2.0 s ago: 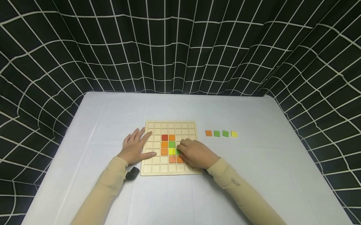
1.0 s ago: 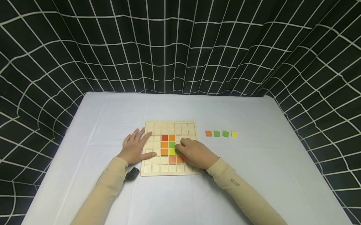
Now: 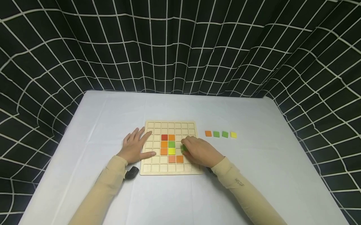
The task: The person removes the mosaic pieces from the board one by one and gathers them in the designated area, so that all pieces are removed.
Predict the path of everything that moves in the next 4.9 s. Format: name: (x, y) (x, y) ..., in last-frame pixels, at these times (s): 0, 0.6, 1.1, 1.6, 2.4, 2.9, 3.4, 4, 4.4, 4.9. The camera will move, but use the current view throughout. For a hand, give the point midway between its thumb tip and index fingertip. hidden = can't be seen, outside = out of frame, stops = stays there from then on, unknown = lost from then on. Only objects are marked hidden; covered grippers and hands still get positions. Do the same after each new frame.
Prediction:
green square tile: (184, 148) (199, 142) (209, 139) (220, 135) (233, 133) (239, 133) (241, 134) stops
right hand: (187, 149) (202, 143) (211, 138) (223, 137) (235, 134) (241, 134) (243, 135) (244, 136) (244, 136) (236, 131)

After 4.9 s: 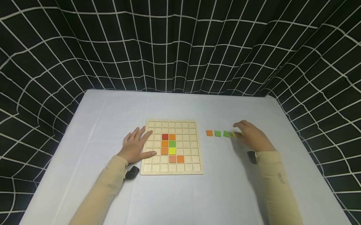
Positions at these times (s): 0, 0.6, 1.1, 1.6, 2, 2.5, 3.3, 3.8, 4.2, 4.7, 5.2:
orange square tile: (180, 159) (180, 159) (180, 159) (180, 159) (179, 160) hidden hidden (183, 157) (193, 150) (201, 146) (207, 145)
right hand: (238, 131) (211, 138) (191, 151) (183, 159) (183, 159) (181, 162) (183, 162) (189, 157) (198, 152) (205, 147) (212, 145)

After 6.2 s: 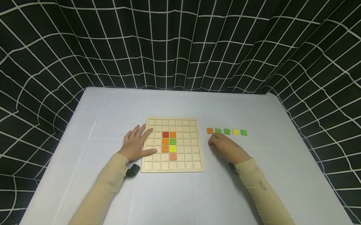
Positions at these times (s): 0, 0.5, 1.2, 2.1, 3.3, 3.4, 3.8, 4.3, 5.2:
salmon pink square tile: (173, 157) (173, 157) (173, 157) (173, 157) (171, 157) (172, 158) (172, 158) (177, 153) (206, 143)
right hand: (215, 145) (214, 143) (193, 147) (176, 157) (175, 160) (175, 161) (176, 161) (181, 156) (210, 144)

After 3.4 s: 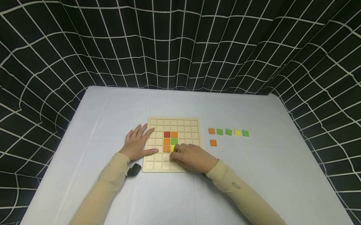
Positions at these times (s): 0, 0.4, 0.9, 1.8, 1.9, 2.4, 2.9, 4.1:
salmon pink square tile: (173, 157) (174, 158) (179, 153) (208, 143) (211, 142) (220, 143) (222, 143) hidden
right hand: (177, 160) (178, 161) (182, 156) (212, 145) (215, 144) (225, 144) (226, 145) (213, 139)

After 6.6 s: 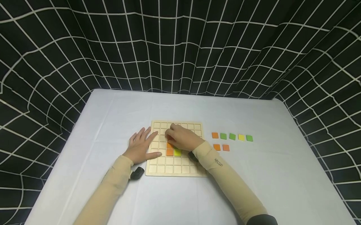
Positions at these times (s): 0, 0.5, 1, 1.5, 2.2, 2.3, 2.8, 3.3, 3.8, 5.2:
red square tile: (170, 137) (172, 137) (182, 137) (198, 141) (213, 148) (215, 149) (219, 153) (219, 157) (219, 157) hidden
right hand: (172, 140) (172, 136) (182, 139) (200, 143) (215, 148) (216, 150) (221, 155) (220, 158) (220, 158) (190, 139)

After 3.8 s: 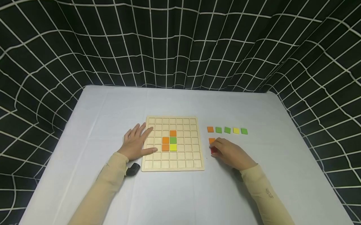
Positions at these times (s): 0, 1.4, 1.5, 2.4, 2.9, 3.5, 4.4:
orange square tile: (173, 134) (173, 134) (173, 134) (173, 134) (172, 135) (173, 134) (181, 135)
right hand: (215, 152) (186, 135) (183, 135) (175, 134) (174, 136) (175, 136) (183, 136)

